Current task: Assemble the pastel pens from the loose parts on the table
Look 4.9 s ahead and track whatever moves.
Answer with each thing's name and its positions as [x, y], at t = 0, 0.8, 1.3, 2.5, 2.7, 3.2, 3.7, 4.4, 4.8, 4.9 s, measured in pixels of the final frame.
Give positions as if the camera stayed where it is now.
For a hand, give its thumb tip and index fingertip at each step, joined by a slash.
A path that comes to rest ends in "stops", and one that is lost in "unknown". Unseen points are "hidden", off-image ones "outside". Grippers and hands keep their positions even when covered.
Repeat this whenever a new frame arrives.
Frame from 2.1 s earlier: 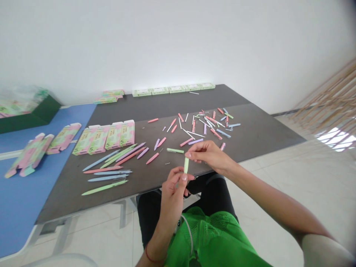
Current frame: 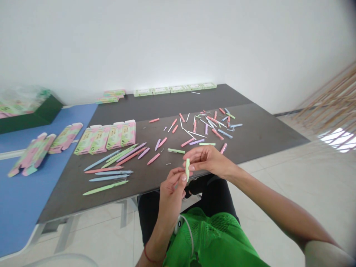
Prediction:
light green pen front barrel: [187, 169] [187, 169] [187, 168] [188, 171] [186, 172] [186, 175] [185, 174] [181, 172] [175, 175] [174, 177]
left hand: [188, 175]/[194, 176] [188, 176]/[189, 179] [186, 175]/[192, 180] [187, 177]/[194, 185] [187, 175]/[194, 178] [190, 181]/[193, 182] [188, 180]/[192, 179] [183, 176]/[183, 174] [179, 176]/[180, 173] [178, 176]/[180, 177]
right hand: [189, 171]/[184, 160] [187, 170]/[184, 160] [185, 167]/[186, 160] [185, 170]/[187, 162] [185, 171]/[184, 164] [181, 177]/[184, 177] [179, 174]/[182, 174] [180, 172]/[181, 167] [179, 175]/[180, 172] [177, 174]/[179, 172]

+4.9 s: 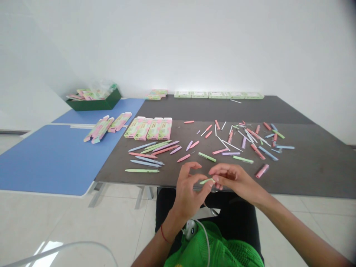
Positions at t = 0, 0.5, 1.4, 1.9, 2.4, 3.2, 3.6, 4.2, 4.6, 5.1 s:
light green pen front barrel: [206, 181] [209, 176] [213, 145] [202, 147] stops
pink pen front barrel: [189, 122] [189, 122] [189, 122] [189, 122] [189, 122] [189, 122] [189, 122] [189, 136] [202, 180] [199, 181]
left hand: [209, 181]/[210, 183] [205, 178]/[206, 174] [186, 167]/[183, 178] [186, 167]/[182, 178] [184, 167]/[181, 178] [185, 168]/[183, 180] [186, 170]/[184, 181] [175, 162]/[179, 168] [198, 181]/[200, 177] [197, 183]/[199, 182]
right hand: [212, 179]/[210, 178] [212, 170]/[210, 174] [214, 144]/[211, 142] [206, 146]/[201, 147] [214, 171]/[217, 179] [201, 147]/[196, 149] [193, 122]/[190, 122] [190, 137]/[189, 139] [200, 185]/[201, 185] [248, 147]/[244, 147]

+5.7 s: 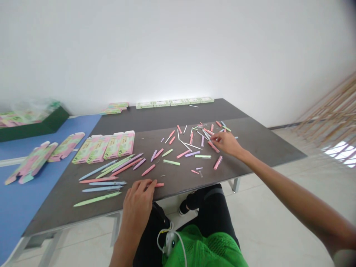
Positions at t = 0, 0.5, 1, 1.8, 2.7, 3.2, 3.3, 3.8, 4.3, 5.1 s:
white pen ink refill: [185, 129] [185, 129] [185, 129] hidden [193, 160] [202, 172] [200, 172] [197, 179] [196, 181] [192, 186]
small metal pen spring: [162, 175] [162, 175] [162, 175] [162, 175] [162, 175] [169, 172] [171, 172] [182, 181] [183, 183] [183, 188]
left hand: [151, 188]/[156, 182] [177, 198]/[182, 193] [174, 191]/[176, 200] [175, 194]/[178, 202] [157, 172]/[161, 169] [162, 172]/[163, 174] [169, 174]/[169, 176] [179, 187]/[182, 186] [179, 186]/[182, 186] [186, 191]/[187, 188]
right hand: [213, 141]/[211, 141] [194, 144]/[191, 144] [192, 132]/[202, 141] [185, 130]/[185, 133] [198, 161]/[194, 165] [206, 174]/[199, 175] [207, 174]/[197, 176] [209, 181]/[198, 181] [207, 182]/[196, 182] [201, 187]/[191, 188]

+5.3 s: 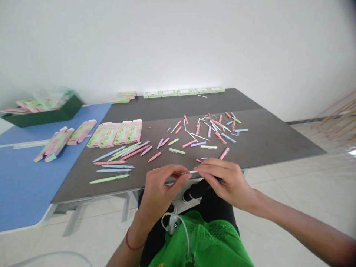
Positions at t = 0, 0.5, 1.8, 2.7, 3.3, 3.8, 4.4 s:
small metal pen spring: [186, 173] [185, 173] [174, 170] [182, 171] [184, 169] [184, 170] [183, 174]
left hand: [189, 175]/[188, 176] [189, 176]/[187, 174] [175, 172]/[177, 170] [181, 176]/[183, 176] [178, 174]/[182, 173] [180, 174]/[183, 173] [186, 176]/[187, 175]
right hand: [204, 173]/[193, 173] [203, 174]/[193, 174] [205, 171]/[195, 171] [185, 172]/[183, 176] [196, 169]/[188, 173] [195, 171]/[187, 174] [192, 174]/[188, 177]

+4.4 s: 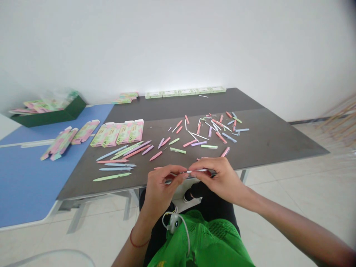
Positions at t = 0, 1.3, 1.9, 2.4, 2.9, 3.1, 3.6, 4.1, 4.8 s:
pink pen front barrel: [158, 168] [158, 168] [158, 168] [158, 168] [158, 168] [158, 168] [163, 168] [164, 165] [168, 167]
left hand: [187, 174]/[187, 173] [187, 175]/[186, 172] [187, 174]/[186, 173] [188, 176]/[187, 174] [188, 176]/[186, 174] [188, 177]/[185, 172] [162, 170]/[167, 163] [160, 167]/[163, 164] [164, 171]/[168, 168]

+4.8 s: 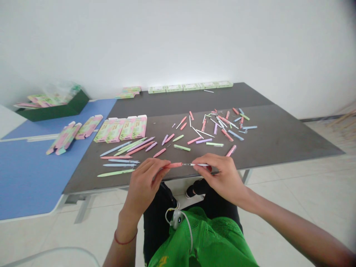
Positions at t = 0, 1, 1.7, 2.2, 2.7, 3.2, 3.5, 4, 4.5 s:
pink pen front barrel: [173, 165] [182, 172] [175, 174] [176, 172] [179, 173] [181, 171] [170, 166] [164, 164] hidden
white pen ink refill: [198, 165] [196, 168] [190, 171] [191, 168] [193, 170] [193, 168] [180, 163] [175, 164] [174, 163]
left hand: [169, 169]/[172, 166] [182, 174]/[184, 172] [184, 174]/[185, 172] [181, 174]/[183, 170] [185, 175]/[188, 171] [185, 172]/[185, 175] [174, 166]/[175, 166] [167, 166]/[172, 162] [179, 167]/[184, 161]
right hand: [196, 165]/[192, 167] [189, 159]/[187, 161] [179, 161]/[180, 165] [184, 164]/[183, 163] [185, 164]/[185, 160] [190, 155]/[188, 156] [208, 142]/[207, 143] [218, 146]/[214, 143] [225, 151]/[219, 150]

